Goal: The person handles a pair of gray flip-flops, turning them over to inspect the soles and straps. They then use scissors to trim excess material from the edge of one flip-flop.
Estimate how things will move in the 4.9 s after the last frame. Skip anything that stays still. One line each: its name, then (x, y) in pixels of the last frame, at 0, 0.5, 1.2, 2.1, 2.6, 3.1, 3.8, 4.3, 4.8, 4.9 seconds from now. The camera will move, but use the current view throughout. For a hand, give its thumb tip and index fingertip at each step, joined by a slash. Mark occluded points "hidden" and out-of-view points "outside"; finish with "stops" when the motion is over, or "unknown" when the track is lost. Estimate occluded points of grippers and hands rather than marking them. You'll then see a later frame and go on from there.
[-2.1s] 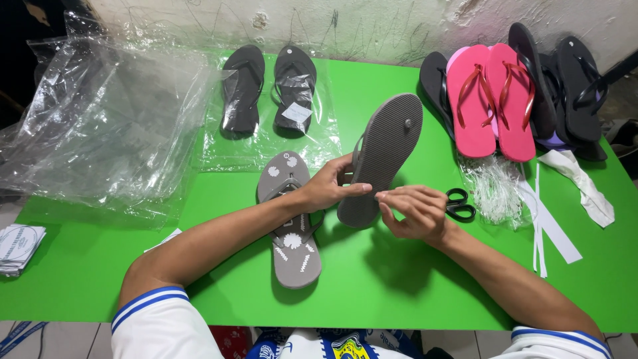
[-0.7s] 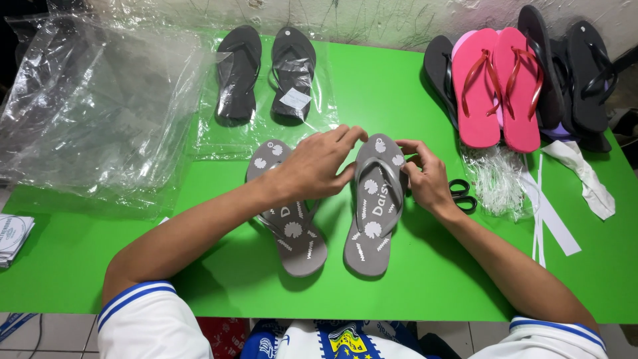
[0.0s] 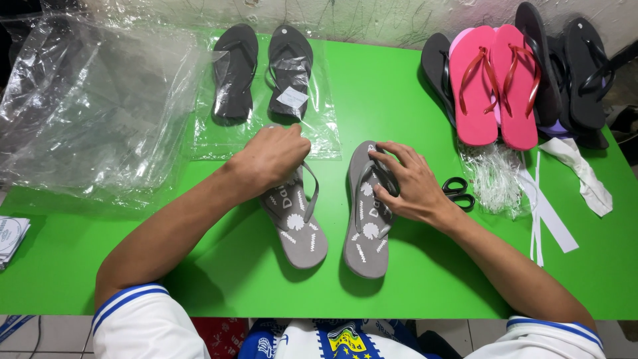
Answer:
gray Daisy flip-flop: (369, 208) (367, 219) (370, 230) stops
gray Daisy flip-flop: (292, 202) (300, 182) (353, 189) (363, 150) (351, 140) (349, 135) (356, 138) (359, 149) (353, 155) (352, 156)
left hand: (287, 160)/(288, 162) (293, 145)/(310, 145) (359, 157)/(376, 159) (359, 129)/(366, 129) (341, 123)/(348, 118) (340, 120)/(345, 109) (345, 123)/(351, 114) (357, 126)/(361, 128) (350, 125)/(358, 133) (351, 128)/(359, 136)
right hand: (376, 187)/(370, 154) (378, 177)/(373, 169) (393, 180)/(382, 159) (362, 195)/(376, 148) (339, 232)/(329, 203) (339, 222)/(335, 189) (339, 233)/(331, 232) (362, 211)/(358, 162) (389, 190)/(397, 141) (392, 187)/(396, 143)

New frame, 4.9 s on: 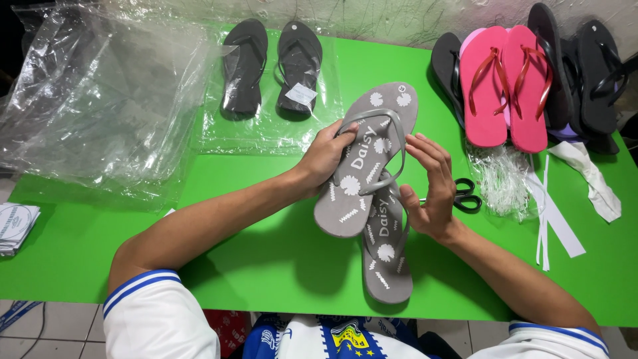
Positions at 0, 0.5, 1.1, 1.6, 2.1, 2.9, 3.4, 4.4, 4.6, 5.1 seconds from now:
gray Daisy flip-flop: (364, 158) (364, 173) (368, 165) (395, 158) (397, 154) (400, 151) (385, 169) (380, 172) stops
left hand: (362, 128)/(369, 137) (370, 140)/(373, 155) (367, 136)/(371, 149) (378, 151)/(390, 138) (382, 160)/(376, 149) (381, 171)/(396, 142) (368, 134)/(379, 98) (366, 141)/(367, 131) (366, 143)/(363, 133) (366, 142)/(363, 134)
right hand: (401, 189)/(407, 145) (371, 228)/(355, 189) (436, 148)/(431, 115) (378, 194)/(444, 122) (415, 165)/(432, 128) (424, 167)/(441, 134) (407, 180)/(419, 147) (403, 180)/(409, 149) stops

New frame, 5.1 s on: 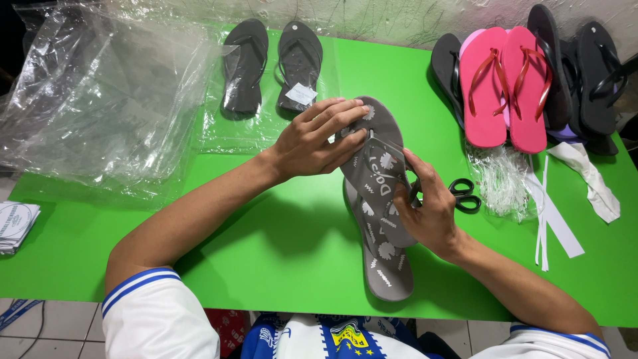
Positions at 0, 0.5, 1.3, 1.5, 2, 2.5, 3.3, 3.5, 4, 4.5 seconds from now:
gray Daisy flip-flop: (380, 173) (385, 175) (378, 181) (378, 180) (379, 173) (378, 160) (352, 193) (350, 195) (356, 192) (350, 187)
left hand: (365, 142)/(363, 134) (358, 153)/(384, 130) (360, 140)/(371, 94) (361, 142)/(380, 113) (357, 121)/(357, 72) (402, 175)/(346, 98) (372, 167)/(384, 157) (373, 172)/(384, 164) (376, 164)/(392, 156) (365, 152)/(368, 142)
right hand: (402, 180)/(407, 149) (404, 188)/(412, 158) (400, 191)/(404, 164) (401, 191)/(403, 163) (393, 190)/(410, 158) (376, 223)/(407, 159) (373, 221)/(370, 184) (406, 182)/(403, 139) (396, 190)/(430, 133) (351, 241)/(355, 185)

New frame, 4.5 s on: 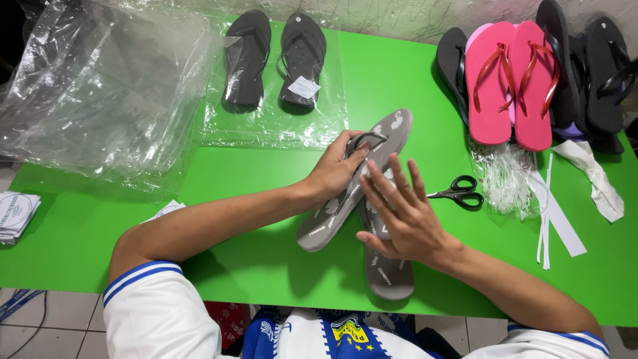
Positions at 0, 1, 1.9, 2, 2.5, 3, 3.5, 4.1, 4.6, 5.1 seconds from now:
gray Daisy flip-flop: (354, 182) (401, 139) (381, 112) (389, 115) (402, 125) (405, 136) (417, 158) (399, 165) (395, 149) (394, 139)
left hand: (370, 146)/(373, 136) (358, 123)/(372, 126) (374, 144)/(371, 111) (374, 145)/(372, 110) (370, 143)/(384, 125) (379, 144)/(387, 135) (391, 184)/(397, 152) (392, 182)/(398, 151) (374, 149)/(389, 135) (361, 138)/(379, 127)
right hand: (354, 235)/(359, 179) (439, 202)/(446, 154) (384, 191)/(393, 186) (382, 194)/(389, 190) (382, 193)/(388, 163) (373, 223)/(361, 200) (462, 148)/(486, 87) (388, 201)/(384, 143) (372, 201)/(383, 138) (352, 217)/(345, 183)

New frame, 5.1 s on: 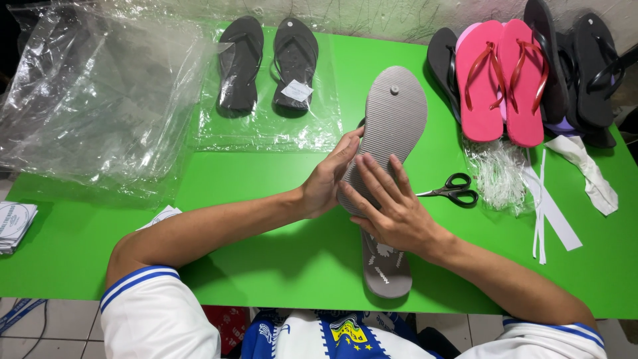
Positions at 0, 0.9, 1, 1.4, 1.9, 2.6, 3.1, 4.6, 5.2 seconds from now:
gray Daisy flip-flop: (385, 254) (385, 254) (385, 254) (385, 254) (385, 254) (385, 254) (385, 254) (371, 221) (370, 222)
gray Daisy flip-flop: (386, 141) (383, 158) (379, 160) (374, 155) (356, 141) (356, 152) (346, 139) (306, 234) (305, 225)
left hand: (353, 140)/(371, 130) (365, 158)/(381, 162) (361, 159)/(378, 165) (356, 148)/(375, 162) (321, 140)/(362, 142) (331, 153)/(355, 157) (331, 151)/(344, 155) (310, 239)/(310, 164) (310, 225)/(319, 169)
right hand: (347, 219)/(339, 185) (409, 169)/(446, 109) (399, 179)/(428, 113) (346, 238)/(336, 188) (362, 197)/(358, 178) (335, 224)/(353, 149) (344, 223)/(323, 217) (379, 191)/(372, 175) (471, 187)/(441, 161)

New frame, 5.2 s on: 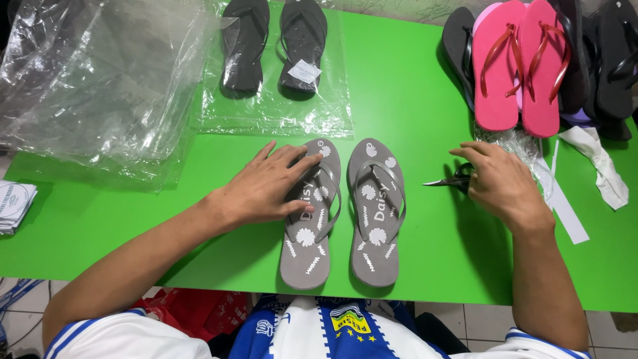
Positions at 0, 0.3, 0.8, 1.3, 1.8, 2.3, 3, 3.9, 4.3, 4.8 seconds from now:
gray Daisy flip-flop: (376, 211) (376, 211) (376, 211) (376, 211) (392, 185) (401, 151) (357, 119) (349, 118) (351, 120) (338, 115)
black-handled scissors: (456, 181) (452, 174) (436, 169) (424, 175) (438, 165) (445, 165) (419, 177) (402, 171) (395, 179) (394, 185)
left hand: (314, 213)/(324, 155) (314, 208)/(323, 154) (347, 254)/(354, 206) (374, 207)/(366, 169) (388, 192)/(380, 121) (382, 182)/(383, 160) (355, 157)/(349, 147) (359, 162)/(357, 133) (371, 162)/(351, 130) (365, 155)/(362, 134)
right hand: (481, 177)/(451, 150) (466, 173)/(455, 160) (439, 173)/(443, 168) (404, 185)/(410, 166) (420, 160)/(427, 153) (446, 147)/(437, 143) (423, 153)/(413, 147) (416, 170)/(389, 150) (404, 185)/(385, 159) (383, 200)/(383, 172)

